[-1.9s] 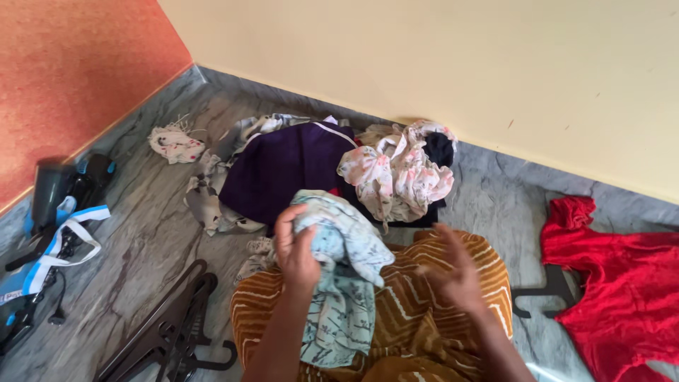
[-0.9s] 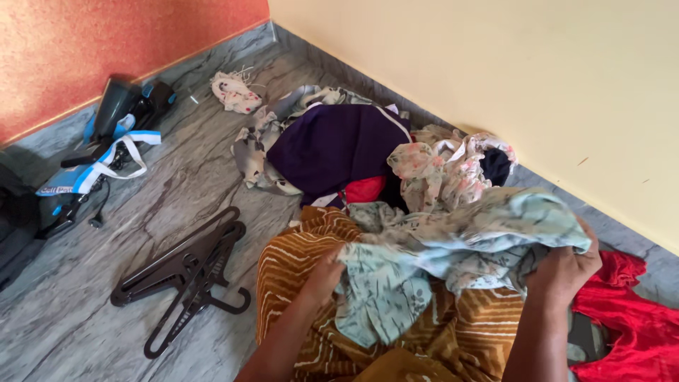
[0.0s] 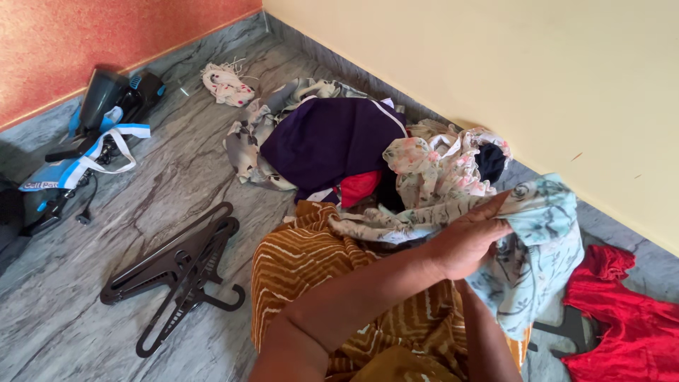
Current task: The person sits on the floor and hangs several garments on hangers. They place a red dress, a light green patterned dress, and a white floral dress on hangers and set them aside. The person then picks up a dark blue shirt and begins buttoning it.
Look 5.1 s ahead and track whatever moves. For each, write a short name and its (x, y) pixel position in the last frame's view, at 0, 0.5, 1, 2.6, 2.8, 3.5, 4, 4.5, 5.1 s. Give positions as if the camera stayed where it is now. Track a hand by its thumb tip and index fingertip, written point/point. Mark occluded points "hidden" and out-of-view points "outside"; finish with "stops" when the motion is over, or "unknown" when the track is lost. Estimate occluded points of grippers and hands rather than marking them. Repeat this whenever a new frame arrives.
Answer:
light green patterned dress: (525, 244) (489, 226) (455, 214) (420, 224) (415, 221) (443, 220) (406, 188) (421, 82) (384, 256)
black plastic hanger: hidden hidden (450, 253) hidden (494, 309) (451, 333) (431, 331) stops
left hand: (520, 220)/(540, 195) (450, 251)/(442, 199) (409, 155)/(417, 146) (398, 171)/(401, 159) (392, 160)/(396, 144) (454, 147)/(457, 133) (317, 63)/(318, 44) outside (294, 277)/(293, 265)
right hand: (459, 247)/(462, 230) (473, 225)/(465, 214) (479, 216)/(472, 204) unknown

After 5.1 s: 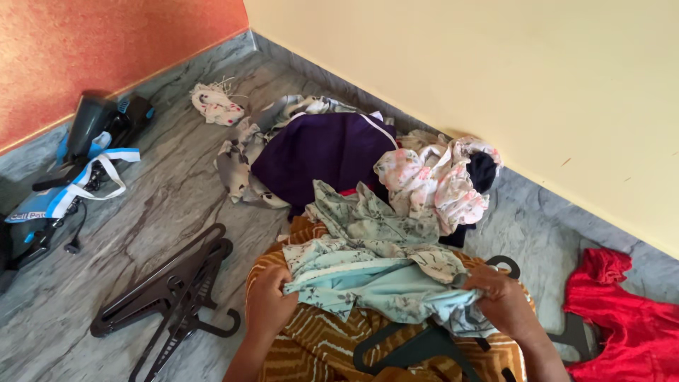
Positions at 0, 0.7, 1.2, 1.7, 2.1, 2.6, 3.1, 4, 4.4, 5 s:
light green patterned dress: (382, 263) (385, 269) (381, 267) (379, 257) (384, 253) (382, 259) (373, 260) (332, 245) (362, 271) (381, 258)
black plastic hanger: (435, 342) (435, 342) (435, 342) (435, 342) (412, 329) (439, 346) (525, 333) (340, 264) (313, 261) (351, 248)
left hand: (292, 291)/(291, 279) (321, 269)/(318, 262) (322, 268)/(319, 264) (317, 260)/(320, 254) (318, 262)/(321, 256) (318, 261)/(323, 246) (320, 271)/(328, 243) (366, 276)/(362, 230) (337, 269)/(332, 232) (323, 264)/(332, 245)
right hand: (479, 303)/(467, 288) (452, 325)/(465, 259) (458, 314)/(459, 289) (462, 307)/(465, 294) (439, 357)/(444, 324) (505, 379)/(488, 348) (590, 353)/(588, 338) (368, 257)/(369, 250) (343, 249)/(346, 245) (486, 246)/(494, 247)

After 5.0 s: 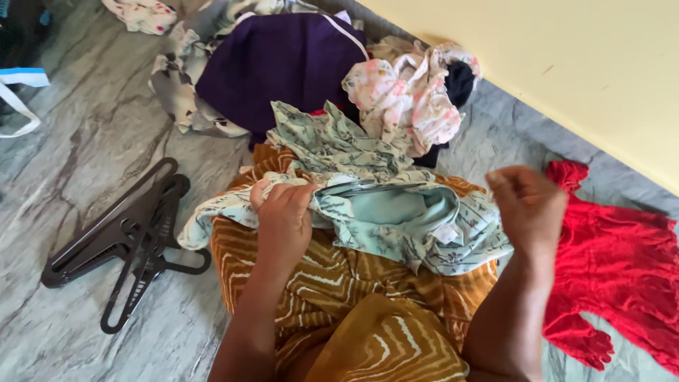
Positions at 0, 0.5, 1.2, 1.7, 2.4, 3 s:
light green patterned dress: (371, 196) (363, 193) (365, 181) (364, 178) (381, 175) (362, 175)
black plastic hanger: (345, 191) (350, 196) (364, 200) (346, 199) (352, 193) (392, 163)
left hand: (306, 207)/(315, 186) (309, 216)/(322, 196) (315, 214)/(327, 192) (293, 214)/(302, 193) (318, 213)/(326, 198) (352, 188)/(359, 167)
right hand: (483, 175)/(490, 176) (450, 196)/(456, 197) (405, 192)/(405, 194) (398, 181)/(401, 187) (348, 210)/(374, 174) (409, 210)/(398, 173)

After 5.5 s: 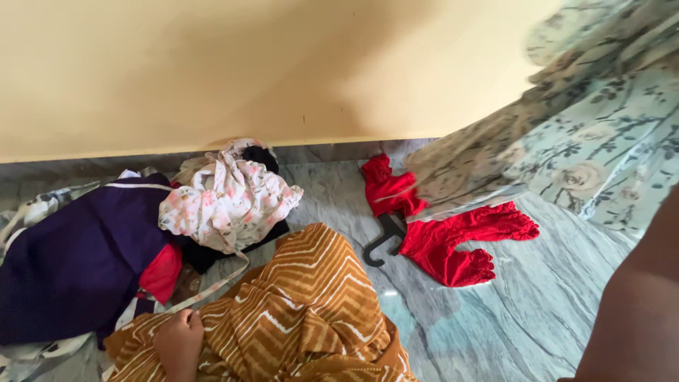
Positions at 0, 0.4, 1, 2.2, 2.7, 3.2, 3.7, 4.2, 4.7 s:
light green patterned dress: hidden (588, 119) (458, 185) (474, 170) (473, 173) (480, 190) (353, 179) stops
white floral dress: (228, 202) (228, 202) (228, 202) (228, 202) (228, 202) (228, 202) (228, 202) (233, 190) (230, 184)

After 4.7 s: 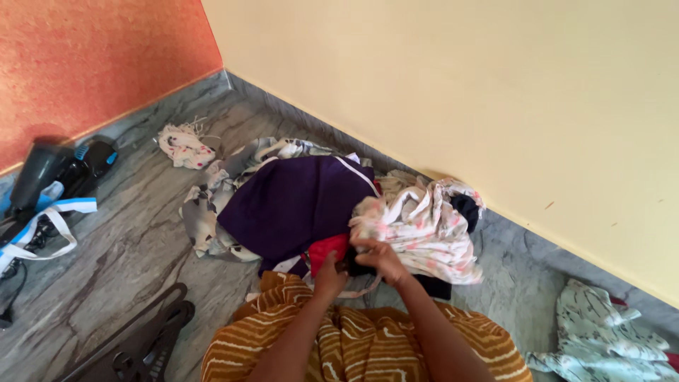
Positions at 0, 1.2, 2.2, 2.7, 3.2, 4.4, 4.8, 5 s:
white floral dress: (419, 228) (336, 281) (371, 259) (308, 257) (341, 266) (375, 274) (366, 272) (373, 272)
left hand: (346, 270)/(336, 251) (339, 276)/(340, 267) (361, 279)/(361, 266) (265, 243)/(277, 232) (377, 286)/(374, 266) (310, 253)/(302, 247) (313, 251)/(302, 237) (325, 264)/(316, 249)
right hand: (358, 257)/(356, 239) (388, 238)/(370, 237) (356, 270)/(351, 242) (365, 261)/(368, 239) (372, 257)/(367, 245) (441, 233)/(440, 231) (411, 241)/(424, 226) (402, 254)/(420, 234)

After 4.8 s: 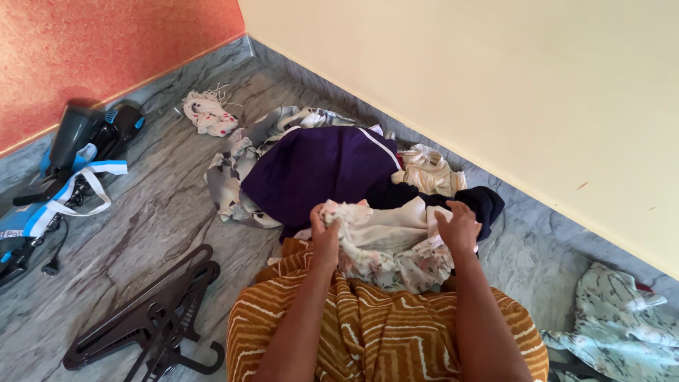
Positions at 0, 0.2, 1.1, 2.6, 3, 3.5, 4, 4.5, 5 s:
white floral dress: (390, 242) (396, 243) (398, 215) (392, 224) (391, 222) (391, 220) (391, 232) stops
left hand: (339, 218)/(329, 204) (351, 232)/(342, 216) (313, 199)/(312, 197) (389, 269)/(380, 257) (384, 250)/(387, 241) (387, 248)/(389, 244) (389, 286)/(392, 286) (350, 216)/(349, 211) (349, 220)/(344, 213)
right hand: (437, 214)/(452, 200) (427, 228)/(447, 209) (486, 196)/(492, 193) (427, 215)/(432, 208) (403, 234)/(405, 231) (396, 251)/(395, 245) (426, 236)/(419, 236) (453, 221)/(460, 222) (439, 224)/(449, 219)

